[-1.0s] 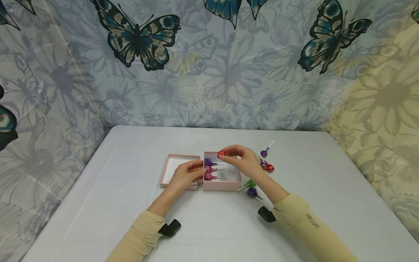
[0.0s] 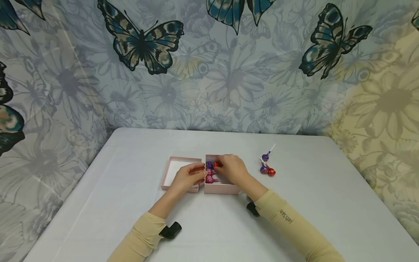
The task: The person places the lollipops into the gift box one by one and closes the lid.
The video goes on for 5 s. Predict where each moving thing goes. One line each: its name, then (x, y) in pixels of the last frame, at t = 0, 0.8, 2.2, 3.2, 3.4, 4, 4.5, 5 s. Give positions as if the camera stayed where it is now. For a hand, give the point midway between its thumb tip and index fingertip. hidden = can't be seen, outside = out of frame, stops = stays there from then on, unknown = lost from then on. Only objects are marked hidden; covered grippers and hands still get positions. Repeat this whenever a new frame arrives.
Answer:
right hand: (220, 166) (221, 168) (228, 160) (272, 162) (278, 162) (278, 171) (283, 172) (279, 173)

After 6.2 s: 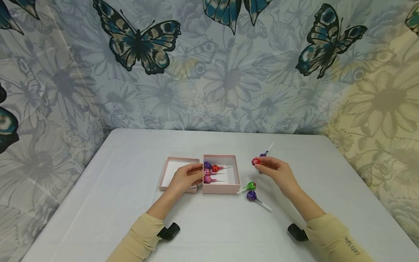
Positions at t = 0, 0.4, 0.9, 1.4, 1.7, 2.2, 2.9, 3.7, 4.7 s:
red lollipop: (256, 162) (241, 155) (220, 162) (217, 169) (214, 172) (213, 174) stops
right hand: (262, 162) (247, 157) (226, 164) (218, 172) (218, 175) (218, 177) (218, 177) (223, 166) (259, 179)

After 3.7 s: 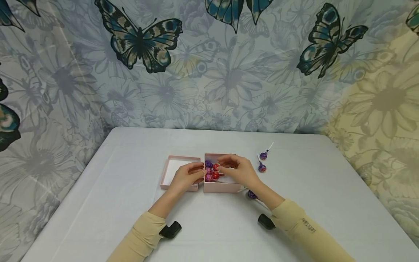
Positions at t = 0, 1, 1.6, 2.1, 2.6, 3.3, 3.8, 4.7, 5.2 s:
dark purple lollipop: (251, 195) (251, 195) (251, 195) (253, 194) (253, 192) (244, 169) (225, 160) (215, 178) (215, 178)
right hand: (224, 165) (260, 177) (262, 191) (260, 196) (260, 194) (252, 171) (232, 162) (223, 180) (223, 180)

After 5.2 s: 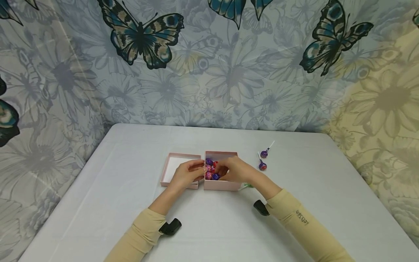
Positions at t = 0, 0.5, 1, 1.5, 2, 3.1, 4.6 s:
purple and pink lollipop: (263, 166) (263, 166) (263, 166) (263, 166) (263, 166) (262, 166) (244, 151)
right hand: (223, 179) (224, 177) (227, 165) (242, 156) (269, 157) (268, 168) (252, 151)

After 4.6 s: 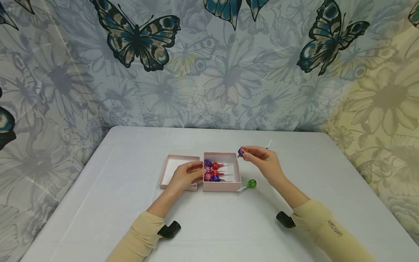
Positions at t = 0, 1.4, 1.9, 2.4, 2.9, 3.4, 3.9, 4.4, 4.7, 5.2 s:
purple and pink lollipop: (242, 151) (213, 160) stops
right hand: (250, 152) (216, 161) (219, 162) (221, 161) (228, 155) (239, 153) (261, 151) (270, 155) (270, 156) (267, 154)

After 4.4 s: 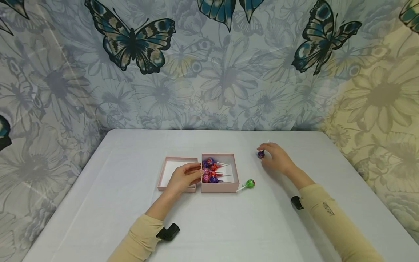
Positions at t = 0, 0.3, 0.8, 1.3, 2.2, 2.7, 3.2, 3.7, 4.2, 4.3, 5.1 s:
purple and pink lollipop: (261, 154) (261, 155) (258, 153) (250, 151) (238, 150) (223, 160) (212, 168) stops
right hand: (267, 154) (267, 156) (264, 154) (256, 152) (244, 151) (229, 161) (218, 169) (216, 167) (224, 163) (226, 161) (255, 172)

